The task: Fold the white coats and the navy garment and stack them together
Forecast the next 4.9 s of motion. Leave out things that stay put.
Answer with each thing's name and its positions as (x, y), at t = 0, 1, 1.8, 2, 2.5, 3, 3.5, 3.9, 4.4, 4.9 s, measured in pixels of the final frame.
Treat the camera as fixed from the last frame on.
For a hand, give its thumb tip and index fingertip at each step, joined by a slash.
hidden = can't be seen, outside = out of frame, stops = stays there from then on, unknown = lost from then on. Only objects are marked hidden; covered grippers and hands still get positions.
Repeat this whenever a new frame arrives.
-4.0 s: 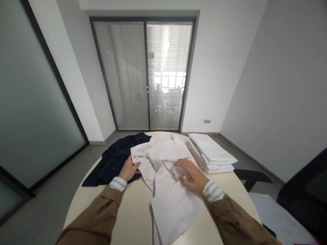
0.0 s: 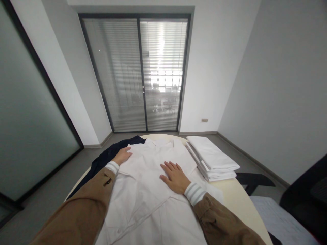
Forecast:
white coat: (156, 187) (156, 200) (155, 207) (154, 209) (156, 210) (157, 208) (158, 209) (152, 205) (151, 203) (151, 202)
left hand: (133, 154)/(132, 149) (138, 169)/(137, 161) (167, 198)/(167, 182) (167, 198)/(166, 182) (168, 200)/(166, 183) (170, 202)/(169, 184) (166, 200)/(166, 189) (140, 180)/(141, 171) (120, 168)/(119, 166) (124, 170)/(122, 166)
right hand: (161, 176)/(161, 165) (171, 195)/(173, 173) (184, 217)/(182, 205) (187, 239)/(193, 240) outside (177, 211)/(172, 181) (172, 201)/(176, 183) (156, 182)/(160, 169) (157, 186)/(160, 174) (150, 186)/(154, 172)

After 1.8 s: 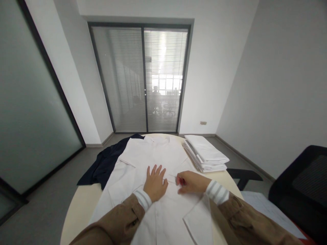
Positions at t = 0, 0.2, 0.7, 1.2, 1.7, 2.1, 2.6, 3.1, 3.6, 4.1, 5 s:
left hand: (167, 180)/(167, 170) (167, 181)/(167, 169) (168, 182)/(167, 170) (169, 183)/(169, 171) (166, 181)/(166, 174) (145, 168)/(144, 162) (127, 159)/(125, 157) (130, 160)/(128, 158) (128, 158)/(129, 158) (129, 160)/(128, 160) (136, 158)/(137, 156)
right hand: (180, 193)/(179, 185) (182, 204)/(187, 208) (207, 226)/(227, 235) (175, 189)/(172, 168) (171, 182)/(175, 170) (158, 168)/(161, 159) (159, 172)/(161, 164) (153, 172)/(156, 162) (155, 172)/(158, 162) (143, 179)/(142, 167) (138, 187)/(137, 168)

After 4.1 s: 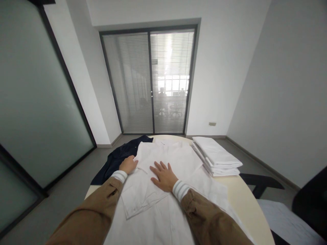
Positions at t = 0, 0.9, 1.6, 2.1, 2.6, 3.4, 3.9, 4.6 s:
white coat: (161, 190) (163, 190) (160, 183) (160, 181) (161, 184) (161, 182) (161, 185) (161, 187)
left hand: (137, 161)/(136, 161) (144, 160)/(145, 158) (139, 158)/(142, 153) (146, 154)/(149, 146) (146, 156)/(150, 147) (145, 152)/(149, 144) (143, 165)/(143, 160) (154, 169)/(154, 167)
right hand: (151, 181)/(150, 168) (146, 189)/(145, 169) (149, 171)/(149, 156) (148, 164)/(149, 156) (147, 171)/(146, 162) (149, 169)/(145, 162) (153, 161)/(154, 148) (157, 163)/(152, 156)

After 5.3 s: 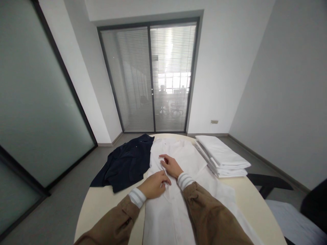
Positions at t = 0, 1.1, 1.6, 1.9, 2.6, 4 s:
left hand: (165, 186)/(171, 185) (169, 212)/(173, 212) (173, 226)/(180, 230) (177, 244)/outside (169, 193)/(169, 183) (154, 162)/(157, 154)

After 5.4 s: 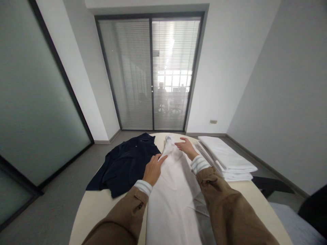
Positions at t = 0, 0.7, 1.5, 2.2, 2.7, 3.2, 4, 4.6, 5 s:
white coat: (173, 187) (173, 186) (173, 186) (172, 186) (175, 189) (181, 195) (181, 197) (179, 196) (178, 196)
left hand: (159, 164)/(167, 156) (163, 166)/(168, 168) (162, 165)/(166, 166) (153, 160)/(154, 153) (168, 172)/(167, 162) (176, 185)/(169, 168) (172, 188)/(171, 171) (173, 187)/(171, 169) (174, 186)/(172, 169)
right hand: (175, 143)/(180, 138) (175, 143)/(176, 145) (178, 142)/(178, 141) (172, 152)/(171, 146) (173, 173)/(176, 160) (195, 168)/(199, 157) (202, 167)/(195, 157) (190, 174)/(179, 159) (187, 182)/(182, 166)

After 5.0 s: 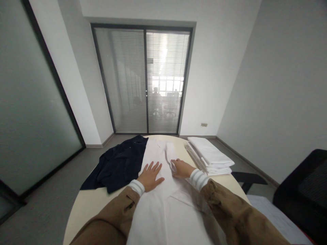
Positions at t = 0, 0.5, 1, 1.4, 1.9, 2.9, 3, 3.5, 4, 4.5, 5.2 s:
left hand: (164, 179)/(162, 165) (167, 172)/(165, 161) (170, 184)/(165, 169) (170, 185)/(166, 169) (178, 204)/(185, 190) (178, 209)/(184, 213) (176, 213)/(179, 218) outside outside/(177, 244) (164, 198)/(165, 203) (161, 194)/(162, 200)
right hand: (175, 176)/(172, 162) (181, 174)/(179, 165) (178, 163)/(176, 160) (176, 174)/(175, 166) (180, 174)/(177, 164) (175, 174)/(170, 172) (174, 174)/(171, 172) (174, 167)/(172, 167) (172, 180)/(168, 180) (172, 184)/(167, 182) (168, 185)/(165, 185)

